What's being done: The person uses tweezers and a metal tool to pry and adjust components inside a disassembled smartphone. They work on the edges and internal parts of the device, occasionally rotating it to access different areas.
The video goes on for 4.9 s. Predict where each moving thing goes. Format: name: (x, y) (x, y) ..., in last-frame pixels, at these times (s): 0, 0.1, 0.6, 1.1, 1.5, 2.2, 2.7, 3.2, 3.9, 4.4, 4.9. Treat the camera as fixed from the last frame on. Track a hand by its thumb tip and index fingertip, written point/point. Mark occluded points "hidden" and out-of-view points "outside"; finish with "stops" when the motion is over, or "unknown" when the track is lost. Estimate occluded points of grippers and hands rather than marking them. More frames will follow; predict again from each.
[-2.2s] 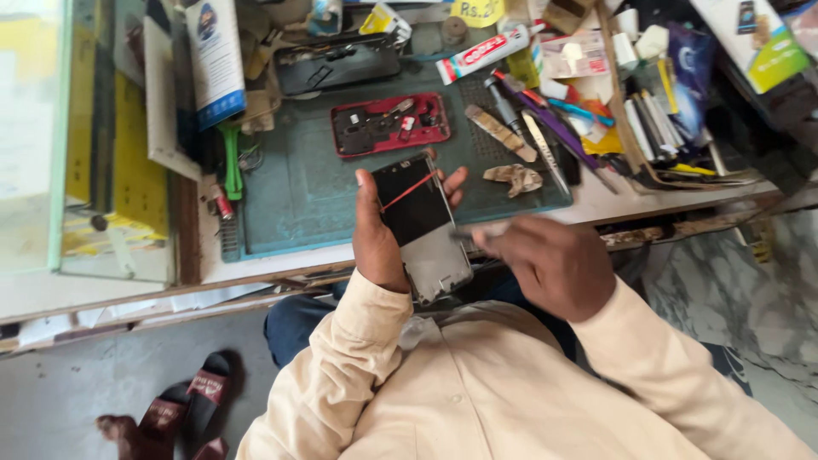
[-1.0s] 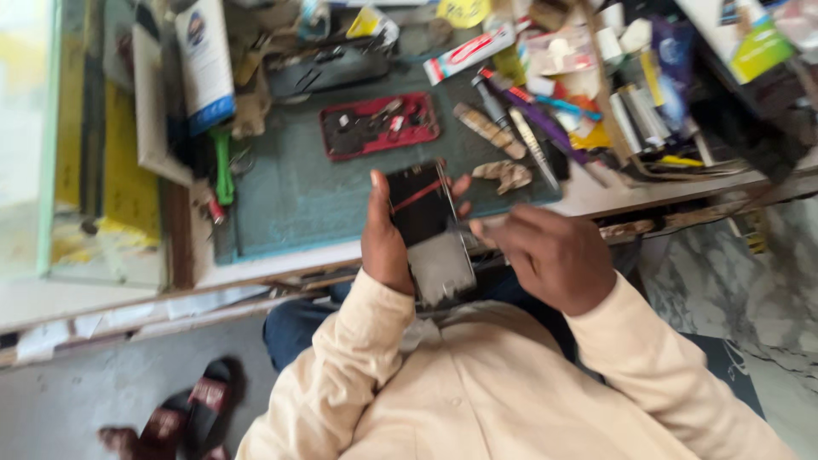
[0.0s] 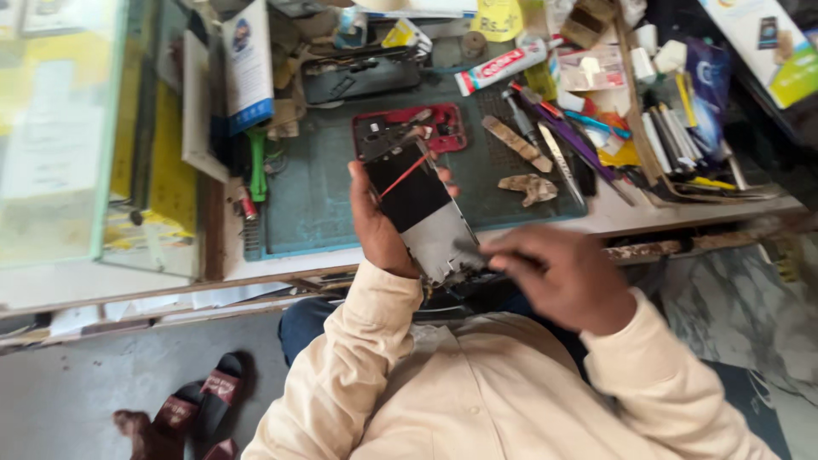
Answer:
disassembled phone frame with red rubber band: (423, 212) (414, 211) (418, 215) (438, 209) (433, 217) (415, 211) (416, 213) (416, 214) (406, 209) (401, 222) (441, 224)
black cleaning brush: (505, 258) (493, 284) (470, 282) (488, 272) (483, 283) (510, 284) (494, 277) (508, 262) (488, 278) (502, 256) (518, 232)
left hand: (347, 166)/(416, 136) (339, 169)/(400, 125) (318, 201)/(405, 144) (327, 210)/(419, 149) (364, 184)/(415, 150) (364, 178)/(392, 145) (353, 172)/(398, 143) (351, 175)/(392, 143) (338, 174)/(378, 139) (335, 180)/(372, 144) (357, 166)/(433, 134)
right hand: (496, 264)/(487, 246) (483, 283)/(478, 270) (467, 276)/(465, 269) (468, 259)/(468, 255) (467, 274)/(472, 274) (511, 287)/(505, 277) (497, 287)/(487, 281) (496, 269)/(492, 275) (484, 281)/(485, 279) (648, 82)/(667, 97) unknown

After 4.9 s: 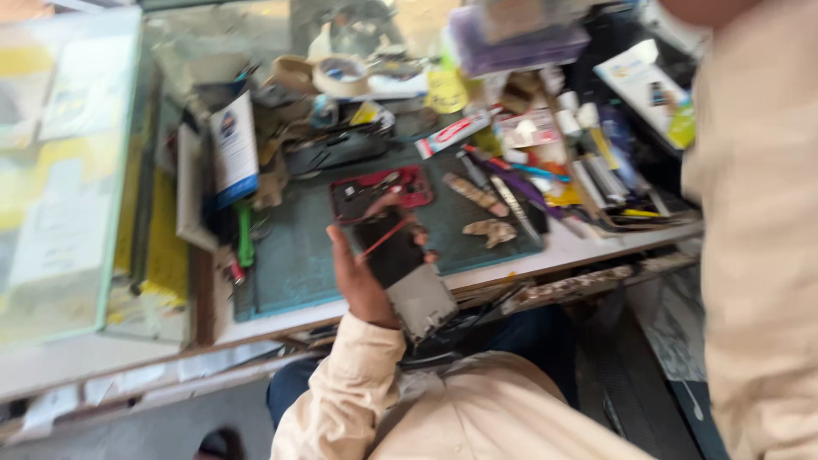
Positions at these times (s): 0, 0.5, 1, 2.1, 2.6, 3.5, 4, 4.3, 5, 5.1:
disassembled phone frame with red rubber band: (404, 272) (420, 289) (432, 303) (423, 313) (362, 281) (361, 287) (366, 290) (369, 290) (381, 287) (381, 288)
black cleaning brush: (470, 273) (480, 249) (483, 221) (502, 275) (464, 294) (461, 318) (465, 318) (460, 314) (460, 307) (456, 308)
left hand: (328, 230)/(390, 197) (361, 237)/(427, 208) (349, 252)/(451, 225) (323, 256)/(439, 250) (330, 278)/(381, 249) (323, 273)/(382, 263) (330, 277)/(385, 266) (333, 275)/(391, 268) (337, 283)/(398, 260) (338, 287)/(398, 258)

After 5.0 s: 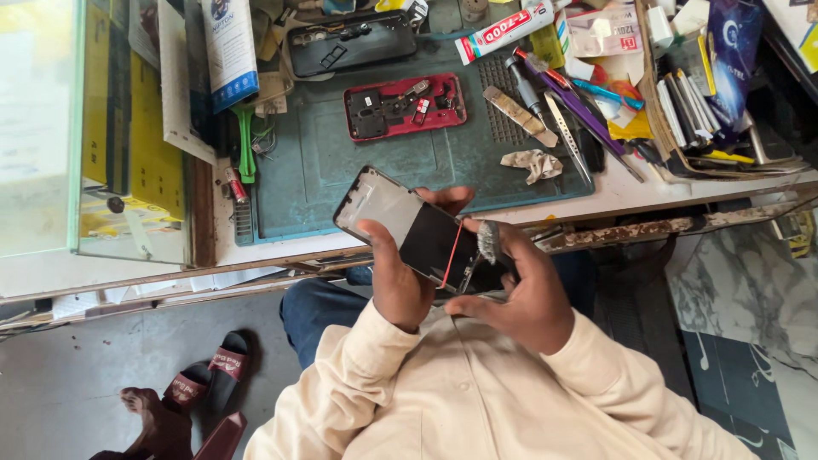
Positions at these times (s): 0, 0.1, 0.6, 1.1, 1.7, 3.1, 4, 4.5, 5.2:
disassembled phone frame with red rubber band: (409, 230) (410, 231) (419, 236) (405, 237) (391, 229) (389, 227) (382, 222) (379, 220) (391, 216)
black cleaning brush: (501, 262) (497, 262) (490, 259) (505, 257) (526, 265) (515, 249) (494, 290) (483, 302) (510, 284)
left hand: (358, 222)/(433, 199) (358, 227)/(433, 197) (367, 232)/(440, 205) (366, 223)/(431, 211) (356, 220)/(425, 207) (340, 217)/(413, 199) (337, 229)/(412, 194) (335, 229)/(408, 190) (342, 215)/(413, 186)
right hand: (453, 308)/(471, 225) (445, 298)/(469, 220) (447, 294)/(479, 207) (494, 258)/(500, 246) (510, 267)/(515, 259) (499, 249)/(505, 245) (482, 293)/(481, 289) (470, 294)/(474, 289) (489, 283)/(491, 275)

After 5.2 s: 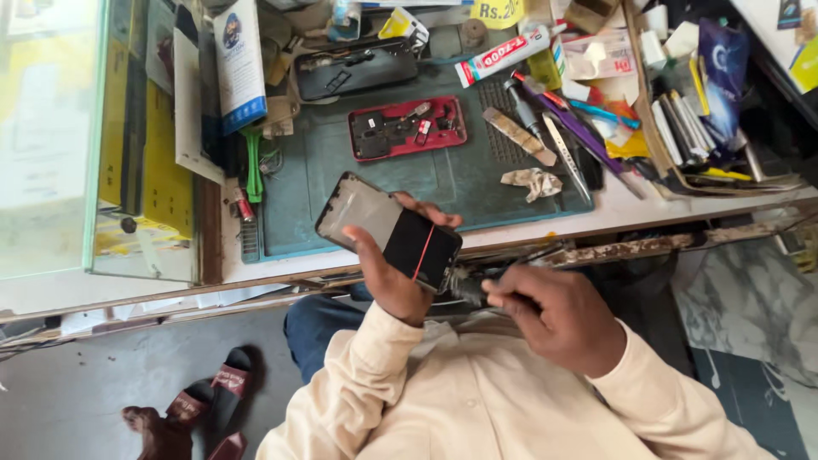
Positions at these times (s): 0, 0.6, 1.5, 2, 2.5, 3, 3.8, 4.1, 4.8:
disassembled phone frame with red rubber band: (389, 233) (388, 233) (395, 229) (393, 230) (368, 227) (382, 224) (378, 220) (409, 228) (469, 230)
black cleaning brush: (505, 298) (516, 295) (473, 302) (518, 289) (608, 186) (590, 142) (590, 179) stops
left hand: (342, 233)/(410, 204) (338, 230)/(408, 203) (354, 219)/(420, 206) (346, 215)/(413, 203) (318, 217)/(387, 198) (334, 212)/(401, 194) (326, 223)/(393, 181) (391, 249)/(412, 173) (405, 256)/(401, 200)
right hand: (484, 298)/(487, 290) (496, 296)/(496, 285) (472, 304)/(455, 282) (503, 292)/(498, 287) (587, 198)/(589, 164) (578, 165)/(577, 153) (469, 273)/(462, 262) (469, 257)/(458, 230) (536, 241)/(517, 216)

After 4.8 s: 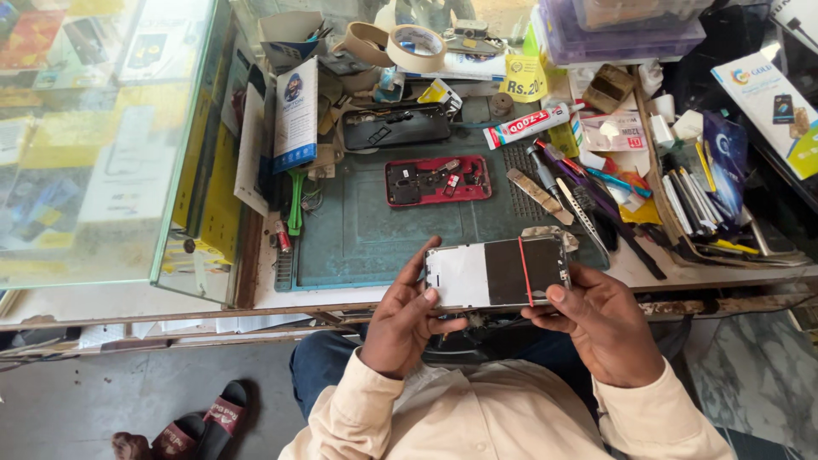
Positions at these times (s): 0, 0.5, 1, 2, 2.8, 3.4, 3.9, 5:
disassembled phone frame with red rubber band: (496, 273) (492, 276) (488, 276) (452, 282) (425, 286) (420, 290) (423, 288) (441, 320)
metal tweezers: (582, 216) (582, 216) (582, 216) (582, 216) (581, 211) (626, 210) (553, 240) (480, 290)
left hand: (436, 291)/(434, 240) (427, 285)/(430, 240) (428, 287)/(436, 247) (436, 302)/(441, 251) (428, 299)/(420, 262) (416, 299)/(417, 260) (421, 296)/(418, 260) (433, 301)/(444, 291)
right hand: (558, 290)/(539, 266) (552, 295)/(536, 267) (549, 291)/(531, 266) (514, 299)/(497, 282) (590, 236)/(601, 215) (617, 230)/(623, 225) (527, 256)/(545, 238) (458, 288)/(456, 275)

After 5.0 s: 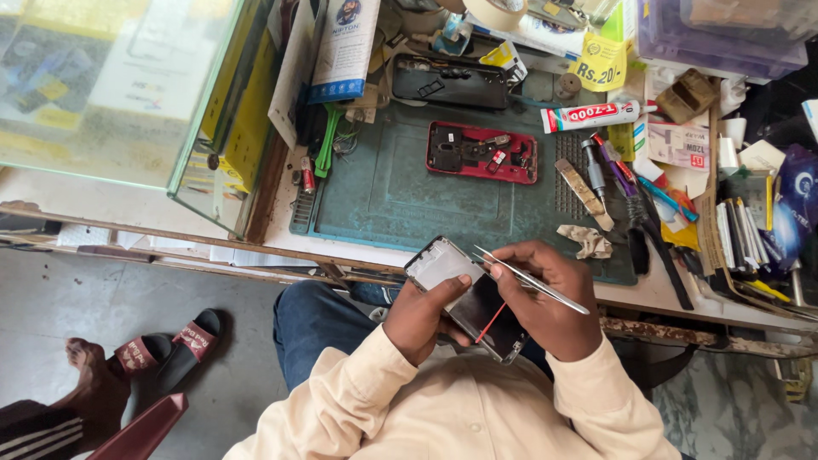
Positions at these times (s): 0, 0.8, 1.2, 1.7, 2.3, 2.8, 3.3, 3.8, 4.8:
metal tweezers: (533, 280) (519, 280) (526, 285) (521, 282) (488, 261) (498, 263) (483, 251) (490, 244) (485, 239)
right hand: (497, 271)/(497, 257) (488, 271)/(488, 261) (496, 277)/(496, 267) (489, 274)/(492, 263) (459, 252)/(466, 245) (467, 253)/(470, 246) (456, 242)/(464, 237) stops

